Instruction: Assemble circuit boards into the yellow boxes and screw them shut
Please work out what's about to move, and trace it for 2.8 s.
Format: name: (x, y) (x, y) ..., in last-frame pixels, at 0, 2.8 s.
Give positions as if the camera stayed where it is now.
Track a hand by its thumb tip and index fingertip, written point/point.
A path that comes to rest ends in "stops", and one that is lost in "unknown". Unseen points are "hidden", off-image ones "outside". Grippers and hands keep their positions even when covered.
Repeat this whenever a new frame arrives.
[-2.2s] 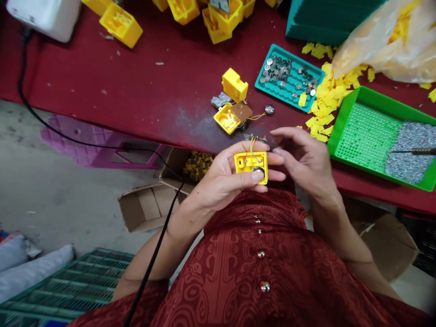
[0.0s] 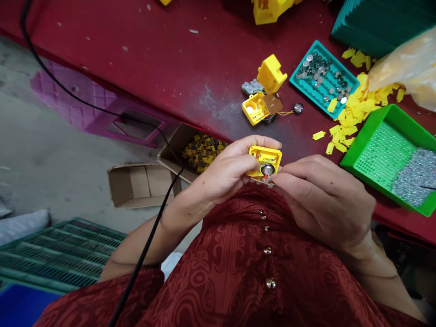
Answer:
yellow plastic box: (264, 163) (332, 163)
circuit board with wired speaker: (264, 181) (332, 165)
left hand: (268, 167)/(277, 147) (351, 169)/(334, 148)

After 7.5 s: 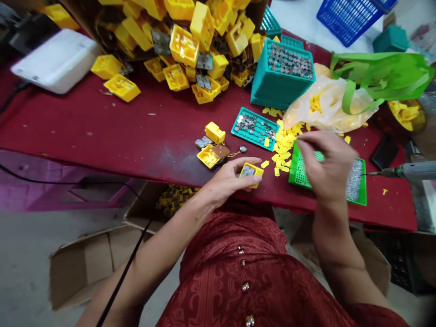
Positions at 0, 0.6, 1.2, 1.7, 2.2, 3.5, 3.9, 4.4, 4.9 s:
yellow plastic box: (251, 174) (240, 153) (253, 147) (250, 154) (245, 163) (243, 165) stops
circuit board with wired speaker: (249, 173) (238, 152) (252, 147) hidden hidden hidden hidden hidden hidden
button battery: hidden hidden hidden hidden (247, 145) hidden (268, 183) stops
left hand: (266, 179)/(261, 161) (251, 155)/(245, 142) (258, 154)/(257, 137) (256, 150)/(257, 146) (244, 158)/(248, 156) (245, 162)/(245, 154) (245, 160)/(246, 153) (244, 160)/(247, 154) (245, 164)/(248, 154)
right hand: (288, 142)/(277, 144) (264, 137)/(260, 136) (274, 136)/(269, 137) (274, 136)/(268, 138) (247, 147)/(245, 145) (245, 161)/(243, 165) (256, 150)/(256, 154) (253, 157)/(256, 150) (244, 163)/(248, 158)

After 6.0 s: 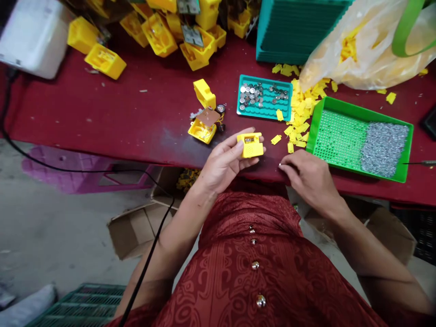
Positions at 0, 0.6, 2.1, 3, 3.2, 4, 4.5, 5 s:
yellow battery cover: (276, 140) (276, 140) (276, 140) (267, 138) (264, 137) (258, 142) (258, 143) (254, 143)
button battery: (280, 164) (252, 144) (248, 144) (248, 139) (250, 140) hidden hidden hidden
left hand: (250, 141)/(257, 131) (255, 148)/(259, 131) (257, 145)/(255, 135) (255, 145)/(251, 128) (259, 147)/(254, 129) (263, 146)/(262, 129) (262, 148)/(262, 131) (254, 139)/(256, 135)
right hand: (282, 163)/(280, 168) (254, 145)/(256, 146) (282, 133)/(277, 136) (267, 134)/(270, 130) (267, 134)/(268, 133) (262, 140)/(263, 139) (261, 143)/(269, 142) (260, 138)/(264, 137)

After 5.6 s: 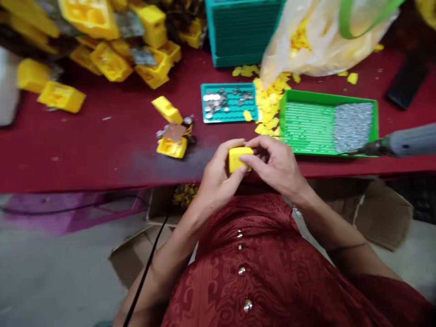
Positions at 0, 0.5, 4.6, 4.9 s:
yellow plastic box: (240, 159) (250, 154) hidden hidden
yellow battery cover: (240, 153) (251, 150) hidden hidden
flat brown piece: (175, 132) (175, 132) (175, 132) (180, 122)
left hand: (252, 166)/(245, 144) (263, 158)/(250, 139) (186, 160)/(164, 149) (182, 149)/(166, 136)

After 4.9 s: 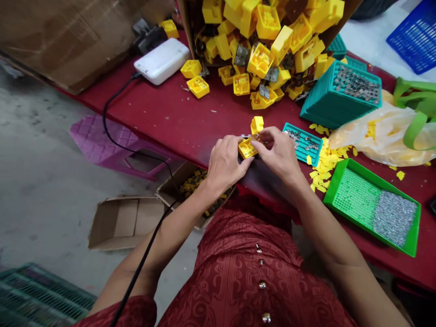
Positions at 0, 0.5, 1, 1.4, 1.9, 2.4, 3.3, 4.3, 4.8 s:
yellow plastic box: (247, 148) (239, 139) (222, 152) (236, 159) (262, 160) (265, 165) (270, 182) (285, 176) (287, 181)
circuit board with wired speaker: hidden (249, 154) (241, 166) (252, 169) (271, 173) (270, 175) (276, 171) (294, 157) (289, 157)
left hand: (249, 157)/(243, 142) (239, 149)/(236, 129) (223, 159)/(219, 140) (239, 154)/(238, 147) (270, 168)/(263, 151) (273, 173)/(263, 155) (277, 193)/(272, 173) (285, 178)/(284, 164) (289, 180)/(285, 169)
right hand: (249, 140)/(254, 136) (250, 154)/(254, 149) (254, 163)/(248, 159) (274, 155)/(269, 161) (292, 159)/(290, 164) (288, 172)/(281, 166) (287, 162)/(284, 162) (295, 175)/(294, 174) (287, 188)/(286, 187)

